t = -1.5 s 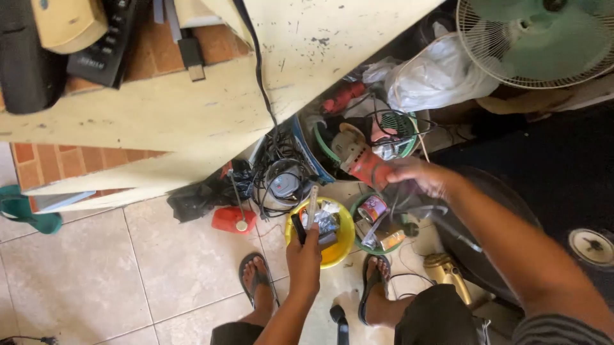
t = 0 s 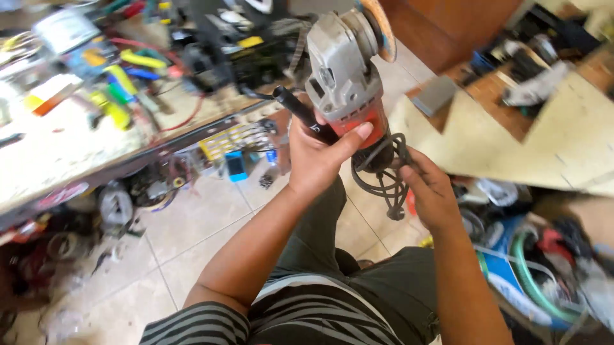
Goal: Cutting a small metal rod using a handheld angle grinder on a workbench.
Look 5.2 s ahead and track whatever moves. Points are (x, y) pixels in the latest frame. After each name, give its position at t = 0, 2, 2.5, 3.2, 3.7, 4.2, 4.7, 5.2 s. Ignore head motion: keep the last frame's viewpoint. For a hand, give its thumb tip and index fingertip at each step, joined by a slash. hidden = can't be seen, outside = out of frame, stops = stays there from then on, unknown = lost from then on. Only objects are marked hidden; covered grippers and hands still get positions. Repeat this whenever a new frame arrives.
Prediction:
red angle grinder: (353, 110) outside outside outside outside outside outside outside
short black metal rod: (303, 114) outside outside outside outside outside outside outside
left hand: (356, 130)/(331, 99) outside outside outside outside outside outside outside

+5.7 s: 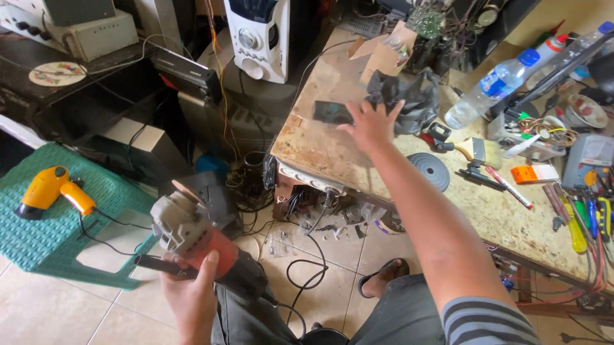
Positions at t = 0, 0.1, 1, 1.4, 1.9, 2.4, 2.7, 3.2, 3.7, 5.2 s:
red angle grinder: (211, 249) (219, 242) (347, 218) (405, 235) (402, 237) (348, 163) (332, 130) (326, 142) (334, 155) (318, 126)
short black metal rod: (163, 266) (171, 260) (293, 223) (319, 226) (297, 207) (282, 163) (278, 156) (278, 169) (282, 169) (331, 165)
teal cordless drill: (353, 115) (364, 114) (382, 114) stops
black plastic bag: (405, 99) (415, 98) (423, 95) stops
left hand: (212, 253)/(188, 268) (221, 248)/(201, 255) (334, 226)/(310, 237) (334, 231)/(331, 242) (304, 219)/(299, 219) (289, 168)/(284, 179) (282, 160)/(275, 171) (278, 176)/(275, 181) (283, 174)/(278, 180) (360, 154)/(341, 167)
right hand: (337, 127)/(346, 103) (349, 126)/(361, 103) (332, 266)/(340, 216) (410, 250)/(380, 224) (399, 251)/(386, 233) (339, 150)/(339, 160) (311, 115)/(329, 132) (312, 133)/(322, 149) (327, 141)/(330, 163) (315, 100)/(306, 121)

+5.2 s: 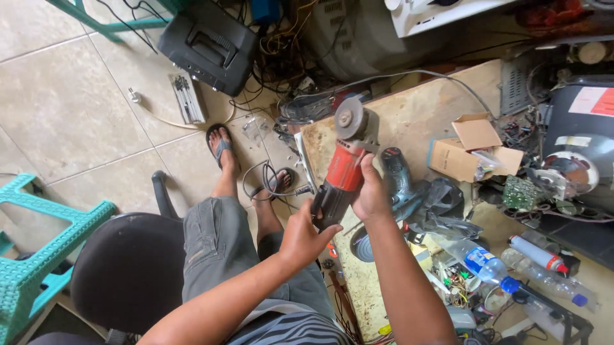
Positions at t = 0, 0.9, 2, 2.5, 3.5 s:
red angle grinder: (345, 168) (337, 172) (359, 199) outside outside
short black metal rod: (318, 203) (316, 210) (314, 235) outside hidden
left hand: (340, 225)/(320, 214) (334, 231)/(317, 216) (340, 259)/(321, 224) outside outside
right hand: (366, 154)/(345, 150) (354, 163)/(334, 160) (351, 205)/(347, 197) outside/(369, 341) outside

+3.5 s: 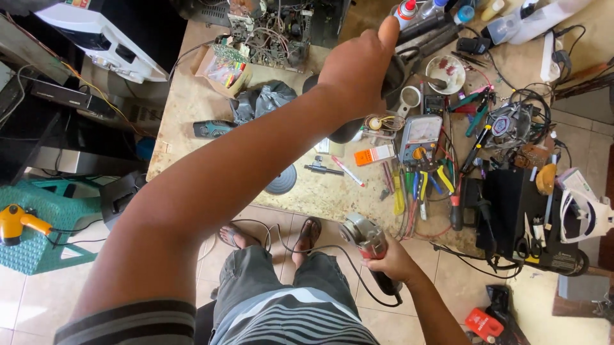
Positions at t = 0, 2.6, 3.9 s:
red angle grinder: (372, 249) hidden outside
short black metal rod: hidden (546, 31) outside
water bottle with blue label: hidden (584, 45) outside
left hand: (382, 108)/(386, 37) (566, 68)/(550, 35) outside

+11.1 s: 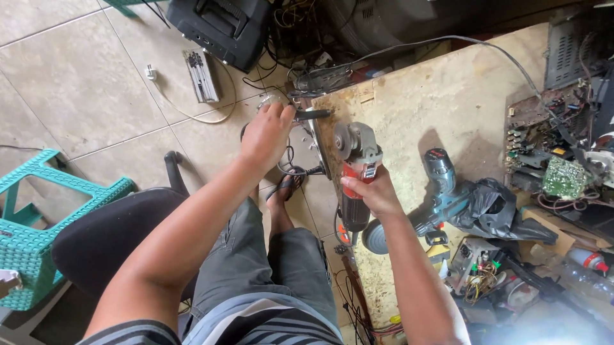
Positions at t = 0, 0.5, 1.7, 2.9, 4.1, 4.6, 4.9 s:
red angle grinder: (356, 178) (354, 170) (349, 178) (351, 169) (347, 164) stops
short black metal rod: (309, 115) (311, 169) (329, 216) (307, 112) (300, 115) stops
left hand: (294, 127)/(287, 121) (338, 206)/(313, 186) (351, 234)/(330, 214) (290, 126)/(281, 123) (282, 127)/(278, 127) (279, 126)/(277, 127) (274, 128)/(276, 128)
right hand: (337, 183)/(352, 167) (367, 158)/(352, 158) (373, 174)/(345, 167) (333, 177)/(349, 160) (330, 174)/(348, 155) stops

